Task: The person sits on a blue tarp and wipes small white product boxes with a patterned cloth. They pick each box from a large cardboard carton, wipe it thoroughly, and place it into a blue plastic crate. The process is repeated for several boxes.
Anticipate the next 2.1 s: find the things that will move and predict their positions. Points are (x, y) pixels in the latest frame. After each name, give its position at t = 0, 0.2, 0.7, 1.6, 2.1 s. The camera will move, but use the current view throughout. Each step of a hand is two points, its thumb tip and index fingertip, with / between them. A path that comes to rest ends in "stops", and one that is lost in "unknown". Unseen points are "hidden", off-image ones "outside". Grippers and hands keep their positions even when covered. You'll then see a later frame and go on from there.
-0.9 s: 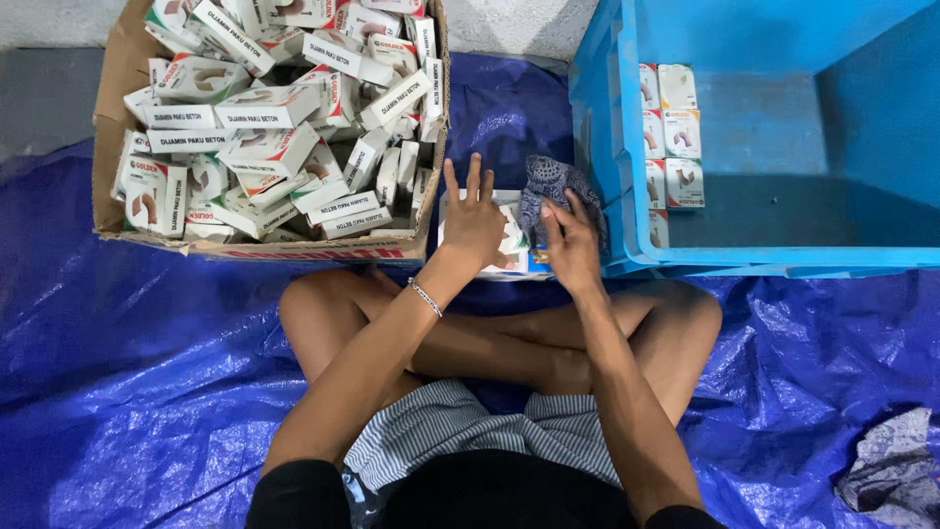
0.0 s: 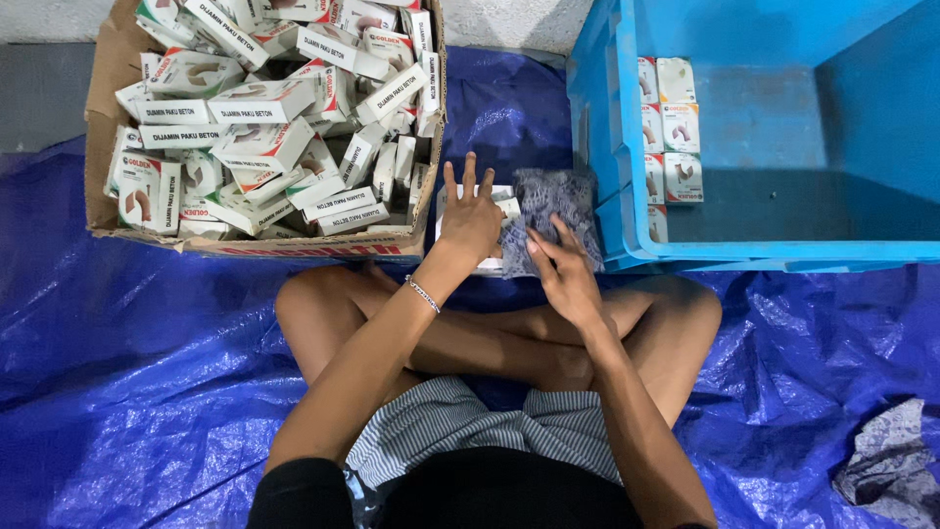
blue patterned cloth: (549, 216) (545, 196) (547, 218) (554, 200) (551, 197)
left hand: (499, 247)/(488, 222) (493, 249)/(485, 226) (490, 246)/(484, 223) (495, 261)/(485, 187) (474, 253)/(481, 192)
right hand: (532, 246)/(527, 229) (523, 214)/(518, 197) (524, 244)/(526, 224) (539, 223)/(536, 206) (517, 226)/(518, 206)

